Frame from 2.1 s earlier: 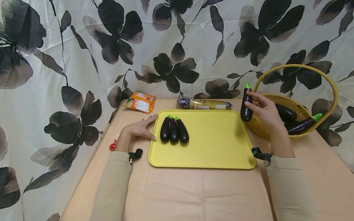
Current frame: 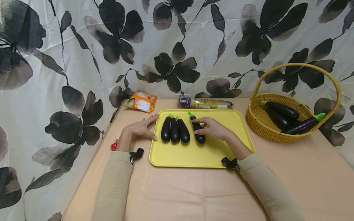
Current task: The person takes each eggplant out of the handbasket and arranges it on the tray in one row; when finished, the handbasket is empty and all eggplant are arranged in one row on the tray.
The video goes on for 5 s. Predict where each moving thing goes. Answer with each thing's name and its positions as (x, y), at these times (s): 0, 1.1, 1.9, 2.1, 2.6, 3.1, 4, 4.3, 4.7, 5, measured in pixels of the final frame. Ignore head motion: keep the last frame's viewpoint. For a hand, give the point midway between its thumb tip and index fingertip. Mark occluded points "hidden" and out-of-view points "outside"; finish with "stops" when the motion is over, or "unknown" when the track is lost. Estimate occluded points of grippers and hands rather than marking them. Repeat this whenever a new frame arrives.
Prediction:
dark eggplant with green stem: (283, 110) (283, 110) (283, 110) (283, 110) (283, 110) (283, 110) (279, 107) (279, 107) (278, 106) (277, 104)
right hand: (192, 127) (187, 129) (202, 116) (212, 109) (239, 100) (258, 98) (272, 104) (272, 106) (272, 105) (271, 102)

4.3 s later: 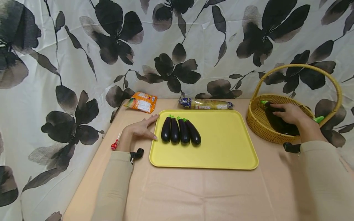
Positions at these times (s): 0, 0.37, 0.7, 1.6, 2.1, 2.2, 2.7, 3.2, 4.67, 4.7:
dark eggplant with green stem: (279, 110) (278, 109) (277, 107) (274, 103) (268, 108) (267, 107) (253, 107) (235, 109) (206, 129) (206, 129)
right hand: (272, 108) (272, 107) (272, 104) (270, 99) (265, 102) (263, 101) (250, 103) (232, 106) (201, 127) (201, 127)

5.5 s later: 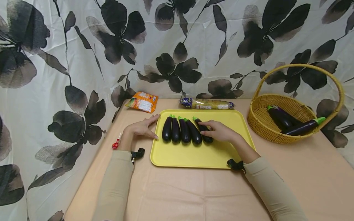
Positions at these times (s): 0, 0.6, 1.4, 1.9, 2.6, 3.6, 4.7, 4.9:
dark eggplant with green stem: (279, 119) (279, 119) (279, 119) (279, 119) (279, 119) (276, 117) (267, 122) (267, 121)
right hand: (199, 127) (199, 127) (228, 105) (245, 101) (267, 101) (275, 112) (271, 119) (270, 119)

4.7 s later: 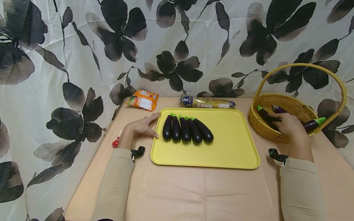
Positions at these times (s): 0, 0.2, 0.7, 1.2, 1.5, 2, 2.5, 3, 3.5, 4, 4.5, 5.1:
dark eggplant with green stem: (269, 119) (269, 118) (275, 109) (275, 107) (274, 106) (270, 102) (261, 99) (243, 104) (232, 109) (225, 115) (219, 122) (216, 124)
right hand: (272, 118) (271, 118) (277, 107) (274, 105) (273, 102) (269, 99) (260, 98) (240, 103) (228, 109) (220, 115) (213, 122) (211, 124)

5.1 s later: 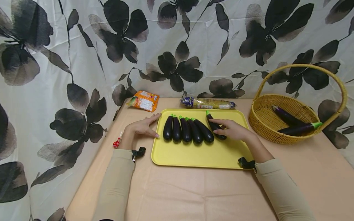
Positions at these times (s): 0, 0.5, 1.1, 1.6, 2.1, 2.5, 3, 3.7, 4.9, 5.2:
long eggplant with purple stem: (288, 118) (288, 118) (288, 118) (288, 118) (288, 118) (288, 118) (286, 117) (284, 115) (281, 116) (280, 110)
right hand: (211, 126) (211, 127) (211, 127) (212, 126) (226, 112) (242, 103) (262, 103) (276, 110) (277, 110) (276, 101)

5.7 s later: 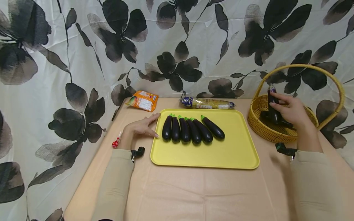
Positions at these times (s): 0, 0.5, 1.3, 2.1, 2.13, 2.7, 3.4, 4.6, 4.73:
long eggplant with purple stem: (274, 106) (265, 107) (243, 114) (232, 124) (232, 124) (229, 128) (226, 131) stops
right hand: (271, 96) (264, 99) (239, 107) (226, 117) (226, 117) (222, 122) (221, 123) (219, 124) (221, 122)

